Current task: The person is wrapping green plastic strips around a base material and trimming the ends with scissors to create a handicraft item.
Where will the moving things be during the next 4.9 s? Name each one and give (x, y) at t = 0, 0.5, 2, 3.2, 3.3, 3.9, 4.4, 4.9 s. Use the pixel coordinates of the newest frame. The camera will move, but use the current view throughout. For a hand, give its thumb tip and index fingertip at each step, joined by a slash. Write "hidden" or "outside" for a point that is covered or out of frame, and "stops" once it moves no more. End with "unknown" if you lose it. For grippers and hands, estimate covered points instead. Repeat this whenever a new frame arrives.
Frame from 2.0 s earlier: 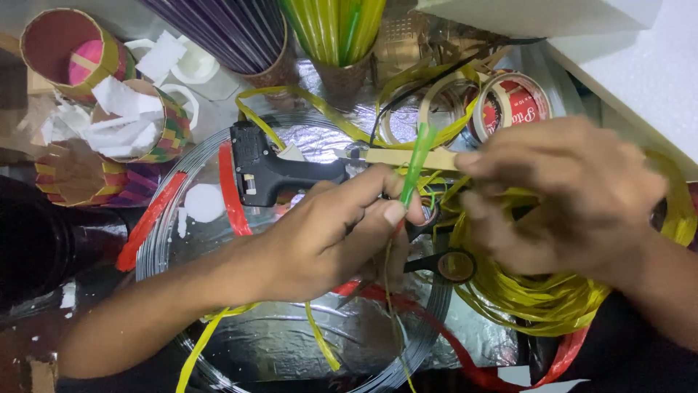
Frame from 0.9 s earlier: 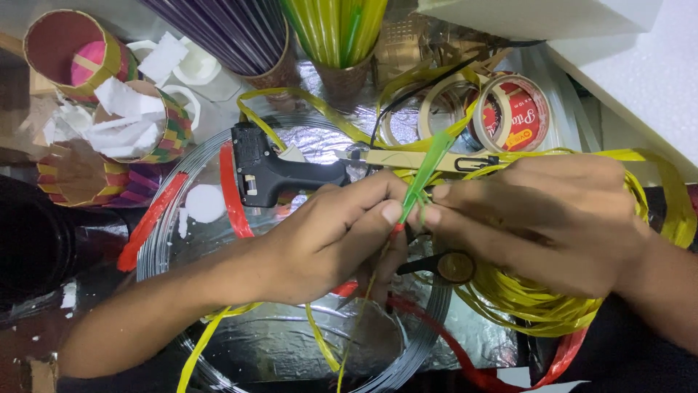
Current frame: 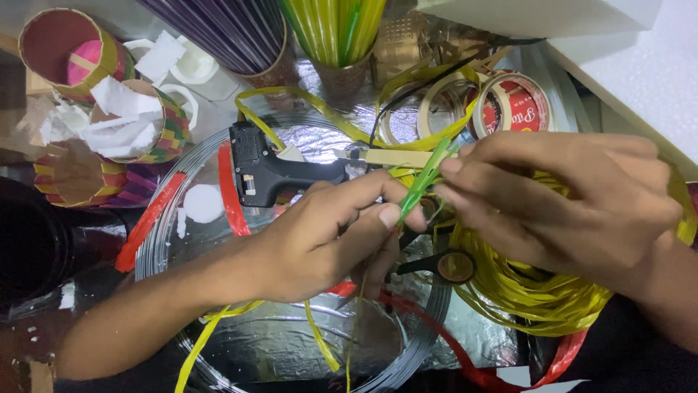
green split straw on yellow-wrapped wire stem: (411, 201) (414, 198) (365, 161) (354, 158) (353, 157) (353, 148) stops
cream utility knife: (406, 158) (406, 158) (420, 159) (527, 94) (531, 99) (504, 149) (492, 168) (489, 172)
left hand: (397, 215)/(421, 226) (400, 217)/(421, 222) (364, 186)/(357, 154) (359, 183)/(349, 169) (357, 185)/(347, 171) (359, 175)/(349, 166) (362, 178)/(354, 155) (365, 177)/(349, 163)
right hand: (444, 186)/(447, 173) (467, 208)/(451, 176) (429, 205)/(433, 200) (594, 139)/(566, 105) (598, 139)/(582, 112) (559, 175)/(546, 178) (554, 201)/(530, 171) (555, 218)/(523, 174)

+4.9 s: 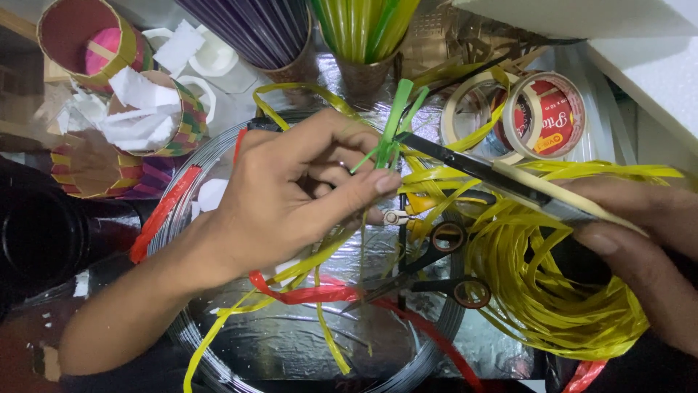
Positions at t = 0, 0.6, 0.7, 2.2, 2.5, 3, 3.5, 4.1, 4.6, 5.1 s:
green split straw on yellow-wrapped wire stem: (384, 155) (386, 166) (384, 165) (393, 176) (387, 173) (396, 185) (385, 176) (390, 183) (386, 179) (384, 179)
cream utility knife: (526, 183) (519, 187) (523, 188) (505, 188) (505, 191) (492, 199) (501, 199) (493, 205) stops
left hand: (393, 184)/(376, 168) (397, 193)/(381, 174) (395, 189)/(375, 173) (398, 201)/(381, 189) (394, 197)/(377, 181) (396, 204)/(377, 203) (393, 202)/(376, 186) (396, 206)/(386, 191) (390, 201)/(380, 180) (387, 205)/(380, 172)
right hand: (593, 233)/(558, 184) (583, 234)/(551, 188) (592, 236)/(555, 191) (562, 229)/(535, 197) (566, 236)/(548, 204) (547, 238)/(533, 202) (564, 243)/(542, 210) (560, 243)/(543, 209) (558, 250)/(546, 209) (561, 245)/(544, 213)

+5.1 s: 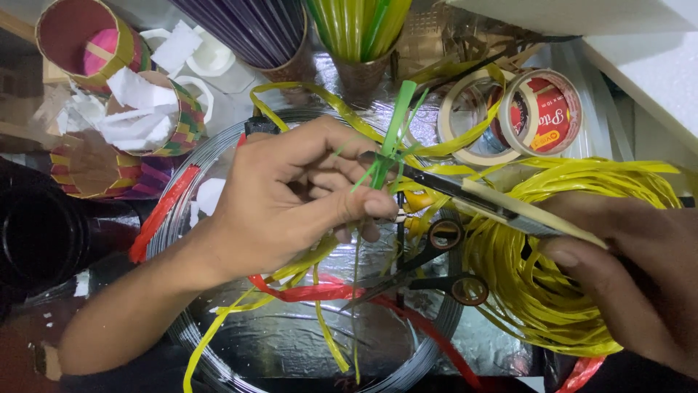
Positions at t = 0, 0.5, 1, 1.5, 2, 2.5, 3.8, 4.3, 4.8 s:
green split straw on yellow-wrapped wire stem: (380, 177) (392, 187) (383, 183) (379, 182) (384, 172) (426, 227) (376, 198) (369, 206) (364, 224)
cream utility knife: (491, 203) (486, 204) (488, 212) (489, 212) (514, 190) (525, 138) (424, 191) stops
black-handled scissors: (398, 279) (398, 279) (398, 279) (398, 279) (398, 279) (398, 279) (398, 284) (600, 213) (570, 232)
left hand: (383, 203)/(376, 170) (392, 214)/(382, 185) (378, 204)/(379, 171) (381, 212)/(376, 171) (390, 200)/(381, 179) (414, 250)/(449, 182) (375, 230)/(404, 130) (359, 228)/(387, 187) (347, 238)/(392, 166)
right hand: (556, 242)/(540, 210) (549, 248)/(531, 208) (552, 255)/(537, 211) (554, 258)/(537, 214) (577, 237)/(569, 204) (519, 199)/(507, 159) (461, 290)/(429, 268) (625, 175)/(644, 178) (644, 259)/(581, 191)

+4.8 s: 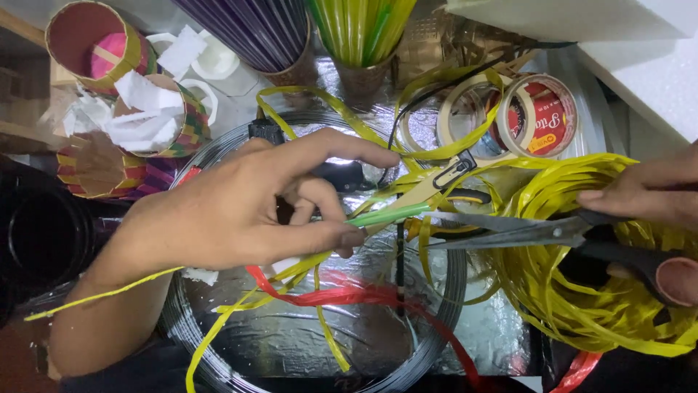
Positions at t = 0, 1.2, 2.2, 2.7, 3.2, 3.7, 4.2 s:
green split straw on yellow-wrapped wire stem: (366, 219) (375, 224) (378, 230) stops
black-handled scissors: (567, 231) (538, 234) (519, 240) (515, 241) stops
left hand: (351, 233)/(394, 164) (351, 231)/(397, 168) (354, 233)/(402, 175) (354, 236)/(403, 177) (358, 238)/(404, 179) (359, 238)/(403, 181) (369, 245)/(409, 183)
right hand: (639, 258)/(577, 191) (625, 263)/(558, 198) (599, 266)/(536, 212) (591, 265)/(531, 213) (587, 267)/(528, 214) (595, 275)/(527, 217) (586, 274)/(525, 216)

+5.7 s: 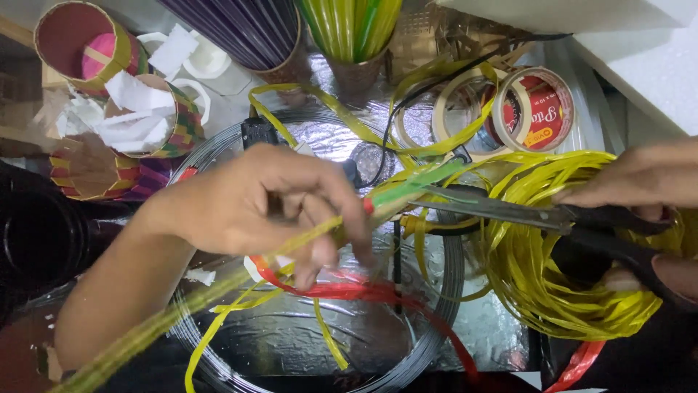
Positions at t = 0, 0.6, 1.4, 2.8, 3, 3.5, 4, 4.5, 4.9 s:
green split straw on yellow-wrapped wire stem: (384, 199) (382, 187) (358, 184) (347, 171) (338, 176) (331, 173) (325, 165) (329, 168) (324, 163)
black-handled scissors: (551, 218) (559, 226) (529, 250) (517, 264) (499, 262) (469, 255) (480, 248) stops
left hand: (328, 261)/(362, 240) (345, 184)/(360, 165) (316, 164)/(338, 155) (281, 142)/(332, 142) (271, 140)/(319, 141) (267, 133)/(316, 140) (258, 127)/(309, 132) (262, 127)/(311, 136) (254, 126)/(307, 132)
right hand: (582, 244)/(572, 219) (577, 239)/(578, 237) (569, 330)/(518, 244) (567, 360)/(513, 280) (552, 352)/(496, 273) (536, 334)/(472, 265) (541, 330)/(479, 246) (535, 321)/(481, 245) (540, 320)/(480, 246)

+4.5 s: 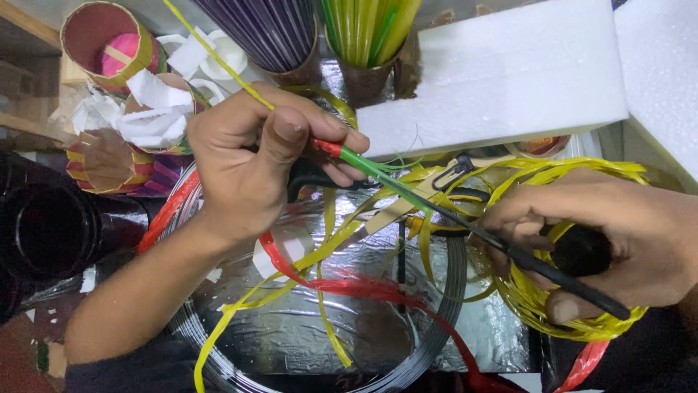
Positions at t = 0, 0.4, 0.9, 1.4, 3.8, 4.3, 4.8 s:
green split straw on yellow-wrapped wire stem: (351, 158) (348, 153) (336, 142) (221, 145) (246, 180) (249, 185) (291, 157)
black-handled scissors: (491, 239) (489, 238) (487, 225) (414, 250) stops
left hand: (295, 115)/(332, 129) (288, 114)/(329, 125) (257, 97)/(297, 117) (76, 67)/(174, 98) (129, 106)/(225, 144) (138, 117)/(222, 145) (211, 96)/(268, 115)
right hand: (541, 312)/(487, 241) (546, 310)/(486, 242) (533, 305)/(490, 229) (471, 265)/(452, 247) unknown

